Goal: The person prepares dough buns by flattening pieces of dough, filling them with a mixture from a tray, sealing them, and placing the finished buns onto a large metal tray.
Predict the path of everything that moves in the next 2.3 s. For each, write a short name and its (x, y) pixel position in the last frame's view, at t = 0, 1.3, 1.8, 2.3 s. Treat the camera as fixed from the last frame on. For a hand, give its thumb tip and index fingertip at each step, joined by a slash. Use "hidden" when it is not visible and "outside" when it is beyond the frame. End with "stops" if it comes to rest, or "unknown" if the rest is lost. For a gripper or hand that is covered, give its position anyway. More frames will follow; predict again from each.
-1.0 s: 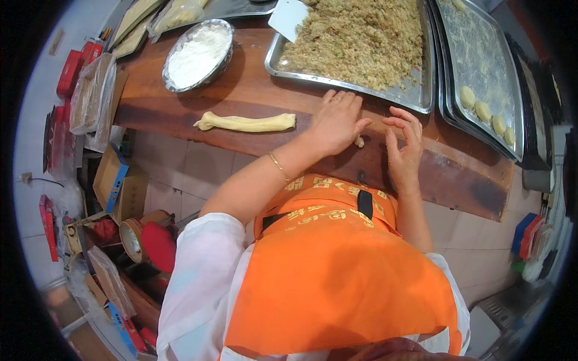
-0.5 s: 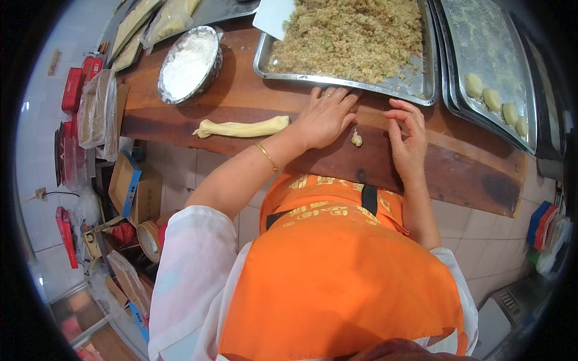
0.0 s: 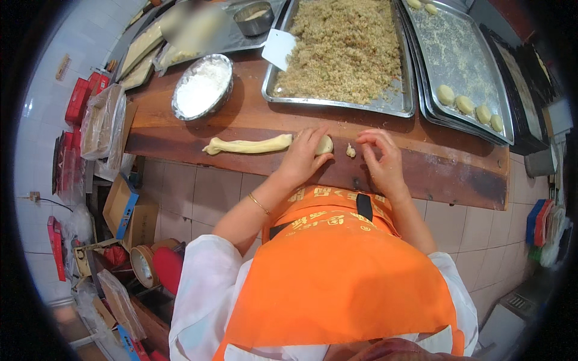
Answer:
filled dough bun: (323, 145) (437, 74) (443, 72) (443, 72)
left hand: (329, 152)/(322, 125) (293, 124)/(303, 121) (272, 149)/(264, 126) (265, 150)/(266, 142)
right hand: (363, 148)/(362, 142) (435, 79)/(435, 65) (418, 91)/(418, 84) (276, 151)/(274, 138)

